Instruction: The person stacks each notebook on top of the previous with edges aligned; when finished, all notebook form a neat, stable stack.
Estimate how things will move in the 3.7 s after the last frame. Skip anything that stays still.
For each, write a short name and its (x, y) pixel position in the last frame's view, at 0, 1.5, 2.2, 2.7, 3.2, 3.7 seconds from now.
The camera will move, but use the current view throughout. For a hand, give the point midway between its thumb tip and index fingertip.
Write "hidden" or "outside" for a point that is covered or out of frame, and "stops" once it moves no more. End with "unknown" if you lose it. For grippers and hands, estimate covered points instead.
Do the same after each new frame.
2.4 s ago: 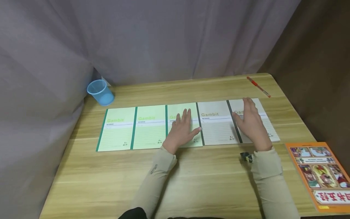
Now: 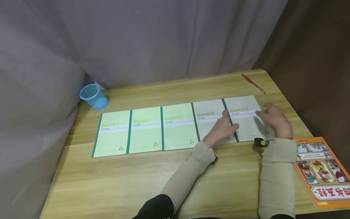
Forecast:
grey Gambit notebook: (248, 117) (247, 116) (248, 113) (246, 110) (245, 112) hidden
right hand: (266, 107) (269, 114) (269, 114) (268, 112) (266, 112) unknown

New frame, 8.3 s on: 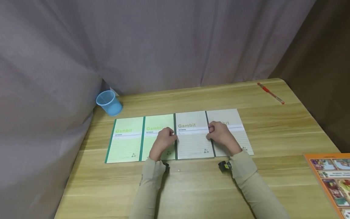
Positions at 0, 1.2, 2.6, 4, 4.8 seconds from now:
grey Gambit notebook: (227, 132) (227, 132) (232, 131) (237, 133) (228, 127)
left hand: (181, 134) (213, 128) (220, 130) (224, 132) (217, 125)
right hand: (214, 131) (245, 121) unknown

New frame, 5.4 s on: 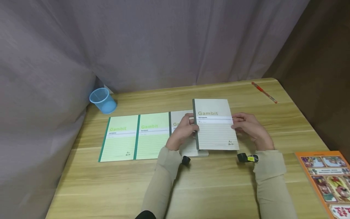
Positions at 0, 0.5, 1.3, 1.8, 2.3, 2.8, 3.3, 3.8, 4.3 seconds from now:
grey Gambit notebook: (214, 124) (202, 125) (190, 130) (189, 132) stops
left hand: (202, 121) (191, 123) (179, 128) (178, 129) (176, 130) (176, 130) (171, 126) (162, 123) (149, 122)
right hand: (236, 121) (224, 122) (211, 127) (208, 129) (208, 130) (208, 130) (208, 123) (194, 117) (176, 118)

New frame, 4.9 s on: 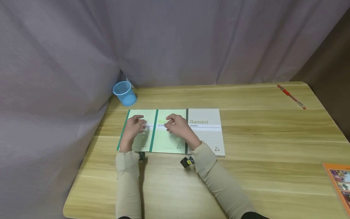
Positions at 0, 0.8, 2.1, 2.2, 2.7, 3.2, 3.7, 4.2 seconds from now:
green Gambit notebook: (137, 130) (137, 130) (137, 130) (137, 129) (137, 128) (136, 125) (139, 124) (143, 123)

